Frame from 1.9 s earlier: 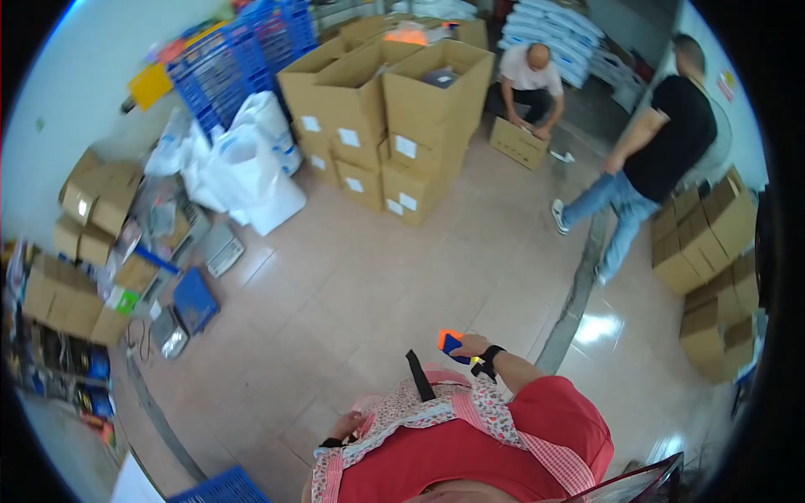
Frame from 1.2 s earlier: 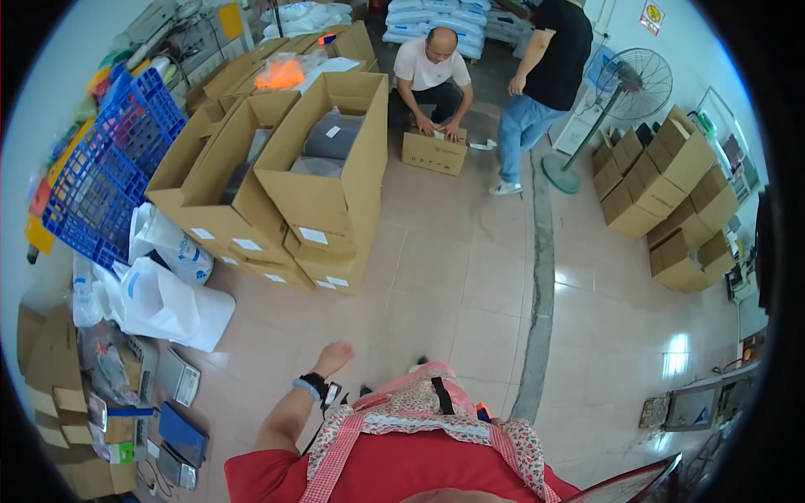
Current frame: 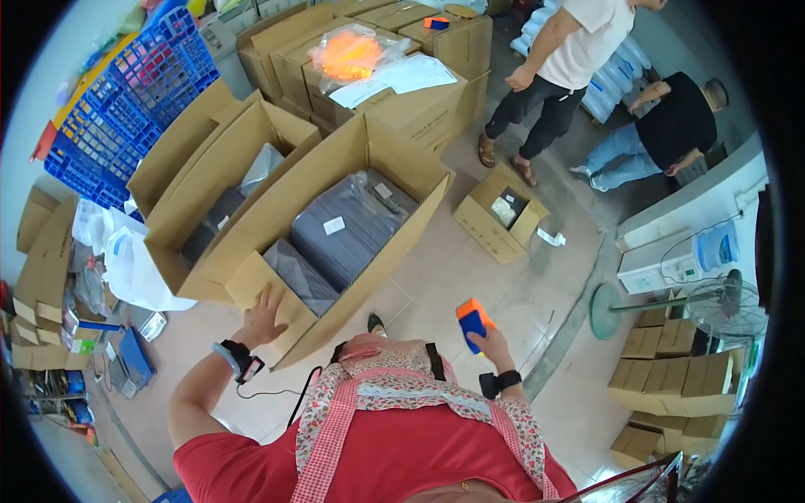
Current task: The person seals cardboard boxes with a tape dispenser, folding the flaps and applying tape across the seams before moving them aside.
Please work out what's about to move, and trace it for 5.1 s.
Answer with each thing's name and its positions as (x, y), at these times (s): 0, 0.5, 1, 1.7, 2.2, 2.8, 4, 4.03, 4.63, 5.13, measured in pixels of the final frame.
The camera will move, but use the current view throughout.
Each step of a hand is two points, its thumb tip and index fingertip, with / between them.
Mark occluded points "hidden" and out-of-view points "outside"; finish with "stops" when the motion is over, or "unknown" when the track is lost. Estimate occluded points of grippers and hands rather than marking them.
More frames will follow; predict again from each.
orange and blue tape dispenser: (473, 323) (439, 136) (355, 213) (429, 141) (420, 152) (414, 157) (406, 145) (405, 146) (398, 148) (413, 165)
long cardboard box: (340, 239) (334, 236) (334, 247) (333, 247) (331, 248) (343, 231) (346, 248) (346, 251) (347, 246) (346, 257)
left hand: (288, 322)/(279, 285) (283, 331)/(285, 293) (294, 319)/(281, 297) (313, 315)/(298, 317) (283, 245)/(255, 225) (275, 247)/(257, 235) (243, 319)/(258, 341) (245, 323)/(258, 343) (243, 331)/(251, 352) (242, 326)/(247, 343)
right hand: (470, 335)/(481, 331) (450, 153)/(455, 139) (381, 222)/(369, 210) (433, 162)/(437, 145) (411, 169)/(425, 157) (405, 173)/(418, 167) (389, 165)/(402, 158) (390, 164)/(402, 158) (384, 164)/(398, 158) (401, 179)/(415, 175)

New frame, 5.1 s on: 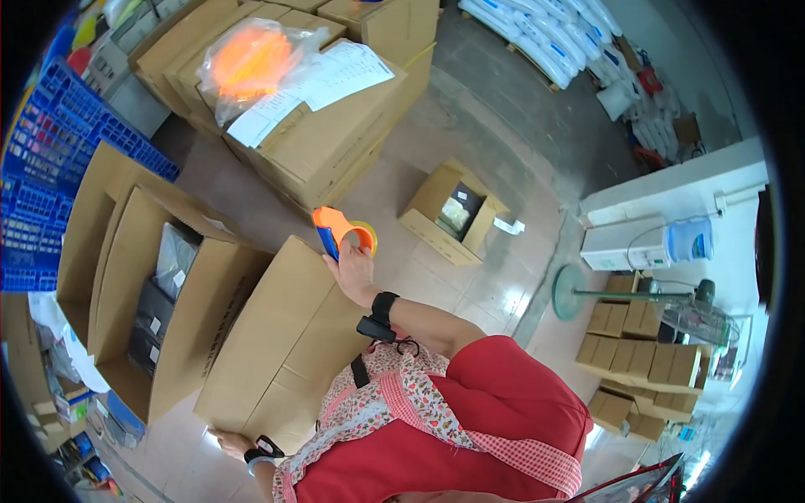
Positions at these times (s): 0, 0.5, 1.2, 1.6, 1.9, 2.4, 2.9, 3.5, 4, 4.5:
orange and blue tape dispenser: (340, 234) (341, 190) (267, 393) (267, 394) (269, 393) (265, 397) (269, 393) (281, 375) (292, 358) (344, 282)
long cardboard box: (284, 352) (294, 349) (280, 359) (264, 380) (264, 380) (264, 380) (264, 380) (264, 380) (274, 368) (287, 362)
left hand: (212, 426)/(221, 431) (229, 430)/(217, 422) (217, 414)/(226, 420) (225, 419)/(220, 422) (249, 407)/(259, 397) (237, 425)/(245, 421) (234, 442)/(243, 440) (237, 423)/(232, 423) (228, 421)/(217, 425) (228, 425)/(218, 429)
right hand: (327, 257)/(344, 247) (328, 220)/(347, 212) (277, 393)/(272, 380) stops

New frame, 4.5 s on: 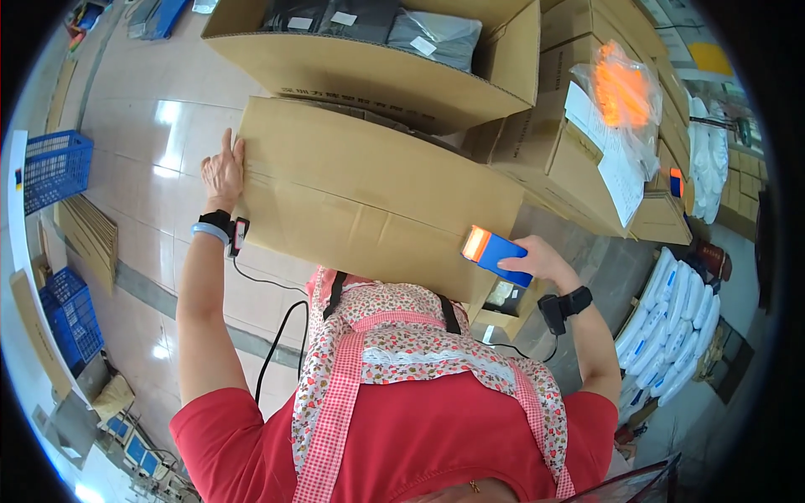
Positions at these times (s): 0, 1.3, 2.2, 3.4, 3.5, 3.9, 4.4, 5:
orange and blue tape dispenser: (496, 254) (530, 265) (493, 216) (501, 318) (496, 312) (449, 339) (456, 358) (458, 332)
long cardboard box: (375, 204) (399, 207) (373, 192) stops
left hand: (242, 144)/(227, 131) (427, 197)/(425, 155) (428, 196)/(427, 154) (233, 130)/(230, 124) (269, 115)/(269, 103) (484, 317)/(480, 312) (525, 176)/(523, 181) (503, 158)/(498, 158)
right hand: (503, 266)/(506, 258) (532, 275)/(538, 268) (478, 219)/(485, 224) (489, 329)/(493, 319) (476, 331)/(488, 319) (431, 364)/(455, 344) (443, 370)/(449, 355) (450, 349)/(449, 339)

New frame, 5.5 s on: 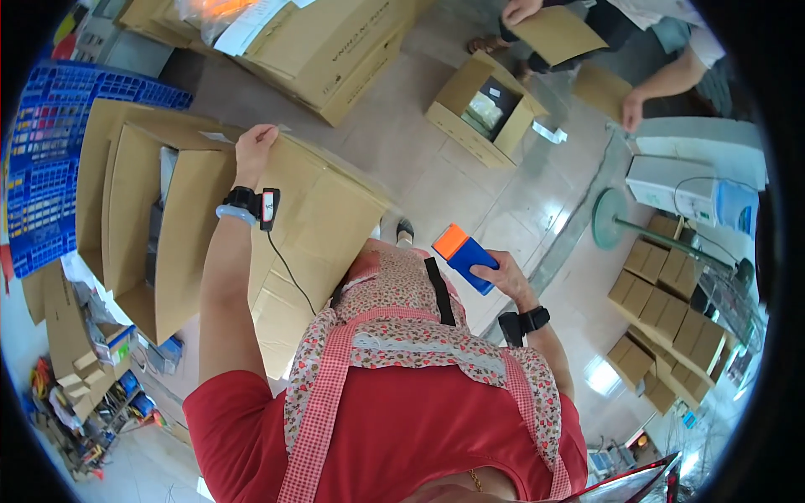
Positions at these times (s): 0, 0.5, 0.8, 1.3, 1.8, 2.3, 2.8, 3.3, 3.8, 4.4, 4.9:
orange and blue tape dispenser: (464, 257) (415, 223) (461, 229) (326, 243) (332, 241) (332, 241) (332, 241) (319, 226) (301, 371) (262, 396) (254, 390)
left hand: (275, 130)/(271, 127) (285, 125)/(282, 127) (284, 127)/(279, 131) (288, 129)/(285, 130) (284, 131)/(289, 132) (278, 127)/(282, 118) (247, 156)/(250, 145) (252, 297)/(251, 284) (272, 355)/(283, 344) (226, 392)/(233, 388) (227, 373)/(232, 370)
right hand: (473, 267)/(470, 263) (418, 232)/(430, 230) (449, 240)/(462, 233) (350, 260)/(339, 234) (374, 185)/(368, 172) (392, 178)/(382, 171) (401, 206)/(408, 196) (339, 241)/(338, 229) (319, 393)/(318, 371) (275, 410)/(271, 401) (269, 409)/(273, 397)

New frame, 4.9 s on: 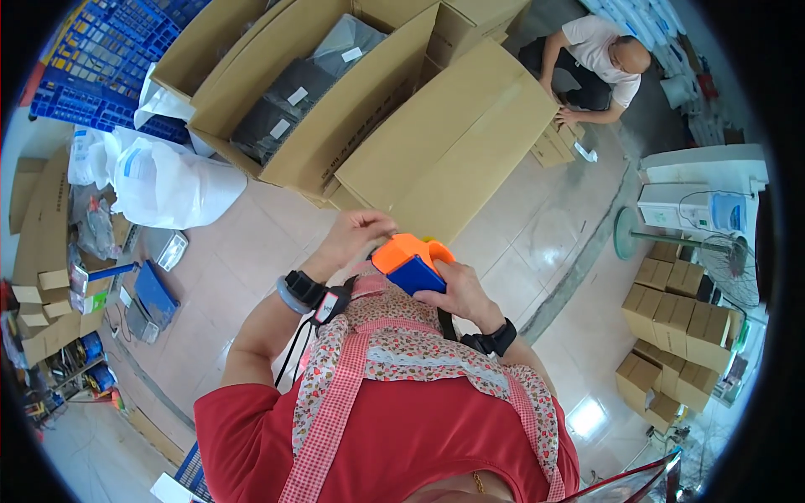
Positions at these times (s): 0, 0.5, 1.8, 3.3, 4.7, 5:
orange and blue tape dispenser: (410, 264) (429, 276) (485, 327) (476, 280) (566, 115) (552, 50)
left hand: (386, 224)/(392, 224) (323, 153)/(323, 155) (351, 163)/(346, 146) unknown
right hand: (424, 298)/(436, 276) (437, 296)/(439, 279) (490, 332)/(489, 336) (454, 286)/(465, 289) (571, 127)/(569, 121) (551, 60)/(552, 54)

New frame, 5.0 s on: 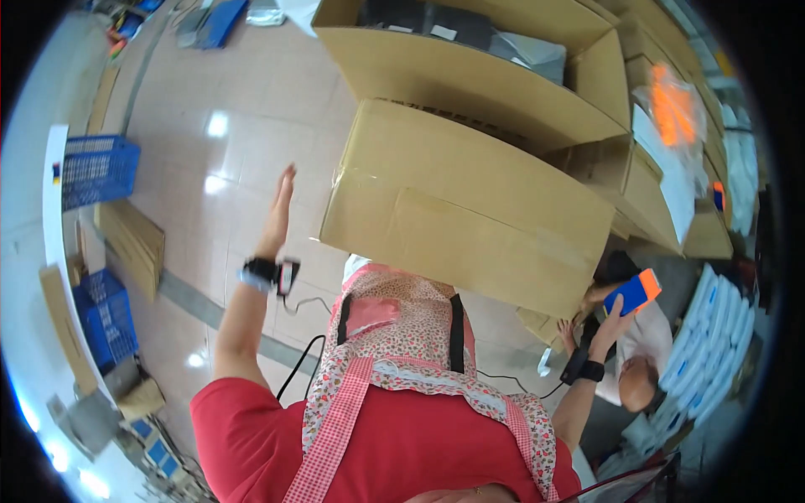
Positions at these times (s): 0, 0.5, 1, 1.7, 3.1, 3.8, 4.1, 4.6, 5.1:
orange and blue tape dispenser: (633, 293) (629, 227) (630, 230) (621, 191) (583, 301) (484, 292) (401, 236) (276, 216) (393, 251)
long cardboard box: (463, 207) (442, 208) (449, 207) (472, 212) (397, 258) (327, 303) (288, 296) (238, 276) (238, 276)
left hand: (287, 182)/(291, 167) (316, 229)/(321, 217) (313, 189)/(328, 184) (282, 222)/(306, 207) (326, 218)/(338, 218) (254, 294)/(264, 282) (243, 310)/(251, 301) (237, 323)/(250, 315) (280, 292)/(284, 292)
right hand: (621, 296)/(628, 294) (616, 238)/(623, 232) (614, 239)/(613, 233) (612, 205)/(608, 196) (566, 315)/(571, 308) (470, 306)/(475, 297) (398, 258)/(401, 247) (283, 235)/(280, 223) (378, 266)/(391, 255)

